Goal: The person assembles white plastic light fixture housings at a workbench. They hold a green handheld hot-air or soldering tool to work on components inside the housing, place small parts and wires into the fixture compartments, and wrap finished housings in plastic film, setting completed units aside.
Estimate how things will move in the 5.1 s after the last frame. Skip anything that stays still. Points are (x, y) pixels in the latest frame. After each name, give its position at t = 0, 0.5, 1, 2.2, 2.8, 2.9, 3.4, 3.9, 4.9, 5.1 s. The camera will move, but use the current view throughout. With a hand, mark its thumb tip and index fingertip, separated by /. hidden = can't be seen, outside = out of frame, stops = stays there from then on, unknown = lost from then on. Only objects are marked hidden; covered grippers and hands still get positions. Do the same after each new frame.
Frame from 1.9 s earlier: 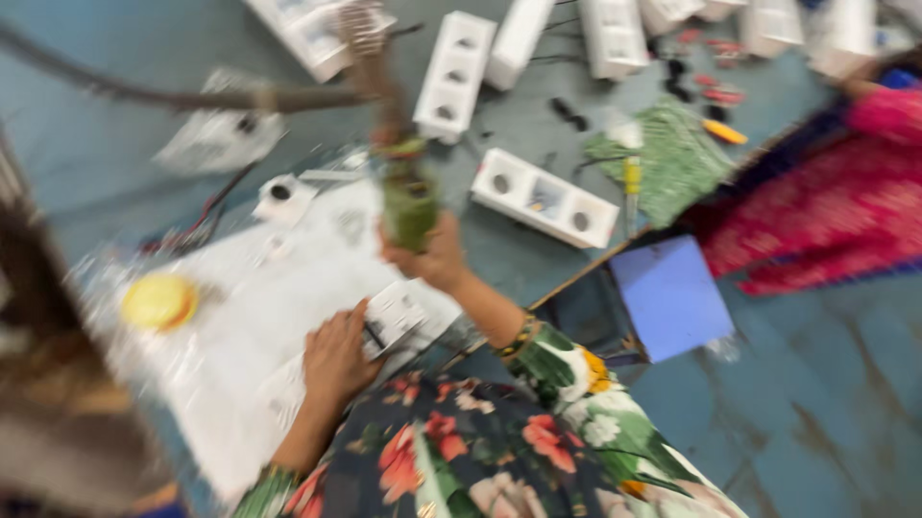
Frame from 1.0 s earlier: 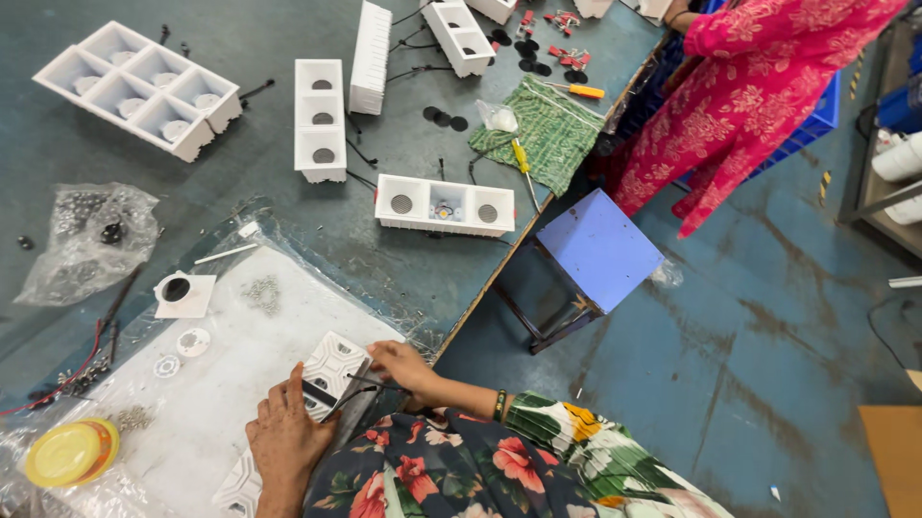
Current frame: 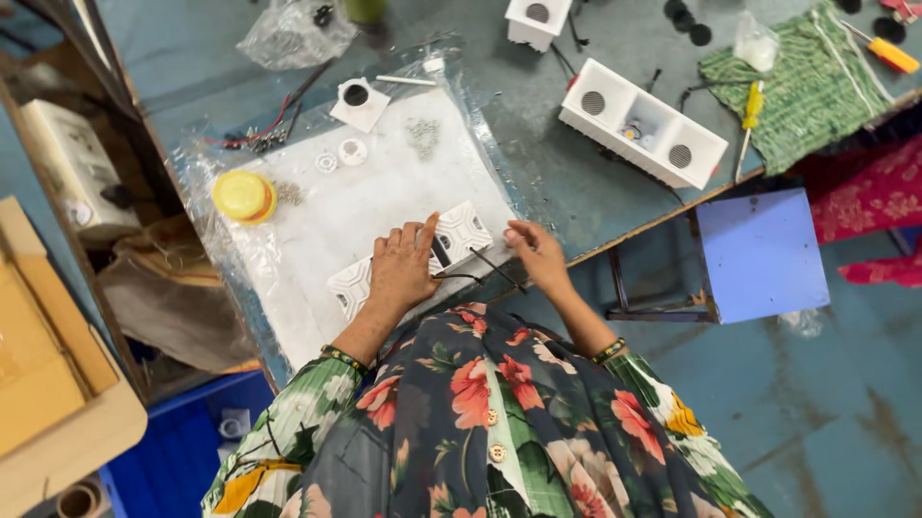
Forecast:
green electric screwdriver: (366, 11) (366, 11) (237, 103) (420, 52) (407, 59) (405, 57) (407, 71) (415, 76) (410, 72) (396, 69)
right hand: (506, 230)/(505, 219) (551, 65)/(521, 32) (203, 81)/(204, 86) (481, 95)/(433, 94) (465, 101)/(426, 98) (467, 99)/(426, 95) (470, 100)/(429, 99) (472, 106)/(436, 95) (470, 102)/(434, 93) (470, 97)/(430, 89)

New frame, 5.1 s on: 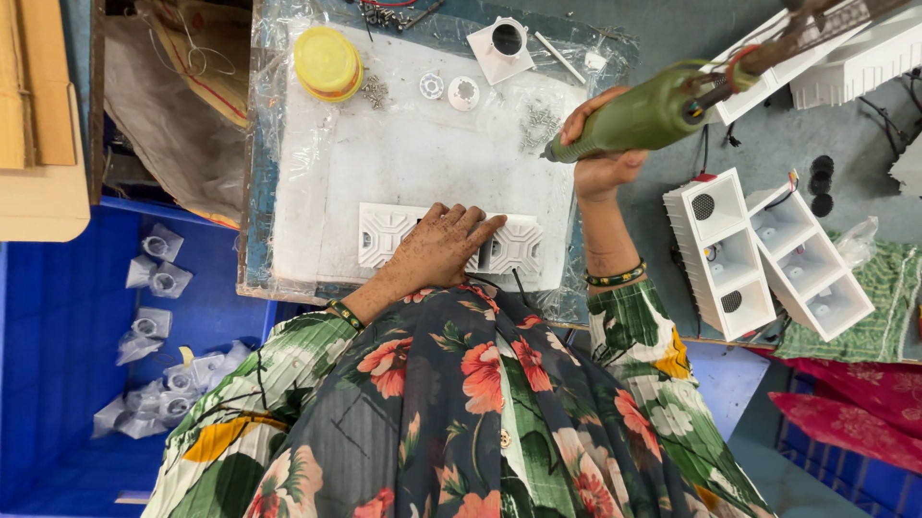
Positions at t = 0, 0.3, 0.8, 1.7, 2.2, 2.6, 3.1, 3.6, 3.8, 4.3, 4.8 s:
green electric screwdriver: (637, 118) (668, 155) (637, 260) (603, 256) (603, 254) (599, 251) (595, 269) (602, 255) (658, 274) (616, 271) (603, 256)
white housing with three mesh inserts: (451, 240) (450, 237) (454, 241) (454, 241) (454, 240) (454, 239) (460, 247) (461, 242) (456, 238) (439, 241) (429, 239)
left hand: (467, 271)/(501, 215) (465, 263)/(497, 209) (464, 266)/(500, 214) (467, 268)/(502, 215) (467, 264)/(502, 214) (468, 265)/(503, 215) (474, 271)/(508, 221) (475, 264)/(508, 215) (470, 260)/(504, 211) (456, 269)/(487, 214) (445, 269)/(475, 211)
right hand: (642, 155)/(597, 106) (683, 203)/(619, 131) (655, 314)/(578, 230) (619, 300)/(562, 230) (615, 295)/(560, 228) (610, 291)/(558, 226) (604, 320)/(555, 242) (617, 305)/(565, 230) (672, 319)/(610, 235) (628, 318)/(585, 241) (610, 302)/(563, 232)

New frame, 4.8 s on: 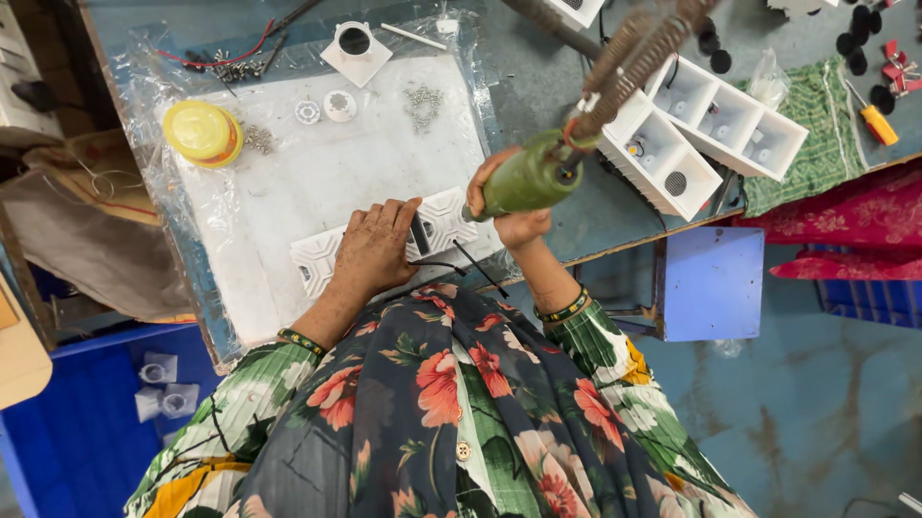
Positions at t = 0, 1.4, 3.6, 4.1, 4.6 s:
green electric screwdriver: (529, 177) (506, 211) hidden (536, 106) (536, 106)
white housing with three mesh inserts: (385, 242) (388, 244) (391, 235) (374, 224) (360, 220)
left hand: (412, 264)/(414, 198) (411, 266)/(412, 203) (360, 280)/(347, 212) (390, 249)/(375, 180) (368, 252)/(352, 189)
right hand: (548, 212)/(489, 174) (521, 245)/(468, 202) unknown

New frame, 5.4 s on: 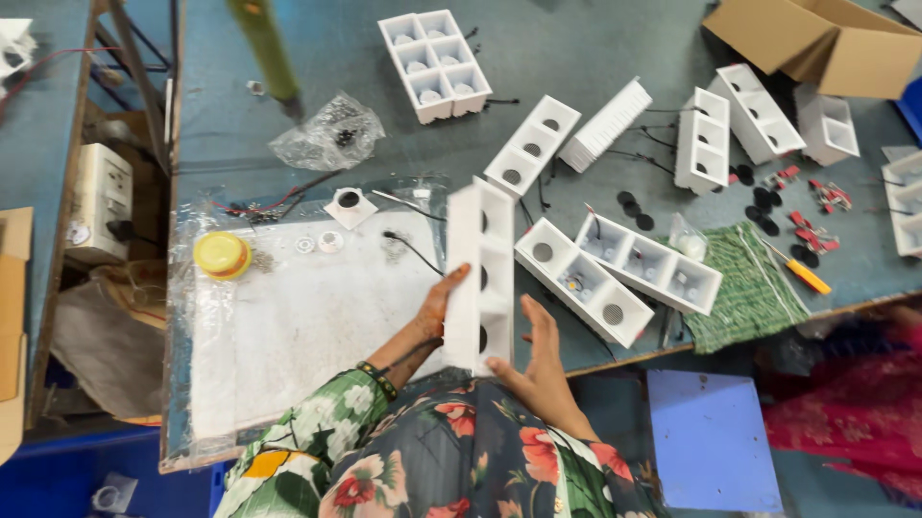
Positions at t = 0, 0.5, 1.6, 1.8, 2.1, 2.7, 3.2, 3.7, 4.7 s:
white housing with three mesh inserts: (480, 281) (474, 276) (447, 244) (455, 240) (499, 168) (607, 66) (600, 77) (598, 93) (598, 93)
white housing with exposed center LED: (582, 283) (582, 283) (582, 283) (582, 283) (582, 283) (582, 283) (582, 283) (582, 283) (501, 267)
left hand: (471, 264)/(495, 272) (471, 266)/(494, 274) (404, 248)/(432, 252) (410, 269)/(422, 268) (452, 319)/(452, 308) (447, 340)/(446, 325) (437, 339)/(432, 326) (444, 317)/(439, 300) (453, 343)/(446, 325)
right hand: (489, 363)/(525, 297) (484, 321)/(526, 266) (434, 269)/(476, 216) (444, 260)/(484, 216) (502, 169)/(527, 161) (586, 48)/(651, 79) (570, 94)/(604, 79) (601, 328)/(620, 271) (534, 320)/(556, 266)

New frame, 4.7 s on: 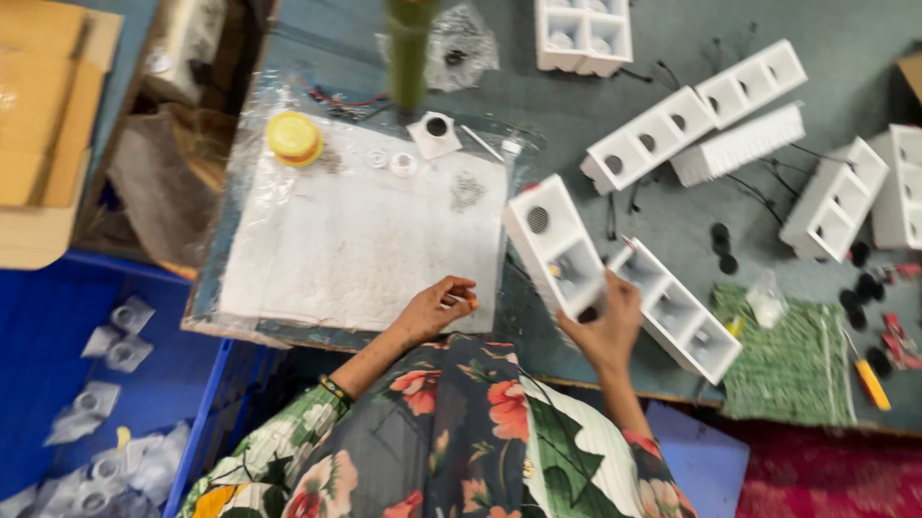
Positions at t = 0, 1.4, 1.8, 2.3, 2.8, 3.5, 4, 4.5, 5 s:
white housing with exposed center LED: (555, 252) (426, 214) (308, 215) (381, 292) (434, 297) (410, 296) (405, 276) (410, 268) (404, 284)
white housing with three open compartments: (673, 311) (677, 287) (670, 290) (685, 301) stops
left hand: (476, 304)/(474, 284) (409, 184)/(412, 167) (300, 192)/(308, 183) (390, 254)/(390, 261) (438, 261)/(442, 278) (424, 264)/(423, 272) (412, 253)/(413, 249) (383, 309)/(392, 229) (373, 312)/(389, 243)
right hand: (562, 314)/(607, 270) (640, 301)/(710, 282) (628, 299)/(705, 287) (521, 303)/(544, 277) (544, 284)/(532, 265) (475, 322)/(464, 318) (486, 325)/(478, 317) (487, 312)/(477, 303) (508, 348)/(509, 327)

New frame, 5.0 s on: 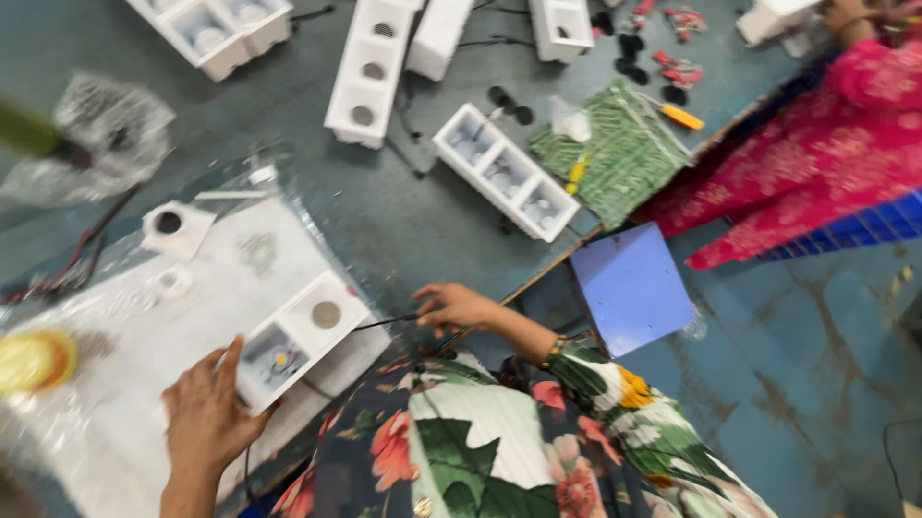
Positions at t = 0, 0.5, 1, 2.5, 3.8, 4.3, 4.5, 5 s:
green electric screwdriver: (29, 132) (29, 132) (29, 132) (29, 132) (29, 132) (29, 132) (29, 132) outside
white housing with exposed center LED: (281, 360) (266, 360) (252, 371) (267, 369) (249, 372) stops
small white plastic ring holder: (137, 295) (137, 295) (137, 295) (175, 288) (218, 317) (226, 314) (175, 300) (143, 306)
left hand: (281, 403)/(235, 339) (276, 402)/(230, 340) (245, 443)/(145, 389) (193, 293)/(167, 278) (215, 325)/(222, 308) (216, 320)/(221, 304) (173, 297)/(178, 284) (134, 290)/(121, 272)
right hand: (421, 321)/(412, 302) (481, 327)/(480, 314) (347, 358)/(299, 295) (334, 347)/(297, 296) (282, 297)/(281, 292) (267, 284)/(264, 290) (200, 282)/(192, 275) outside

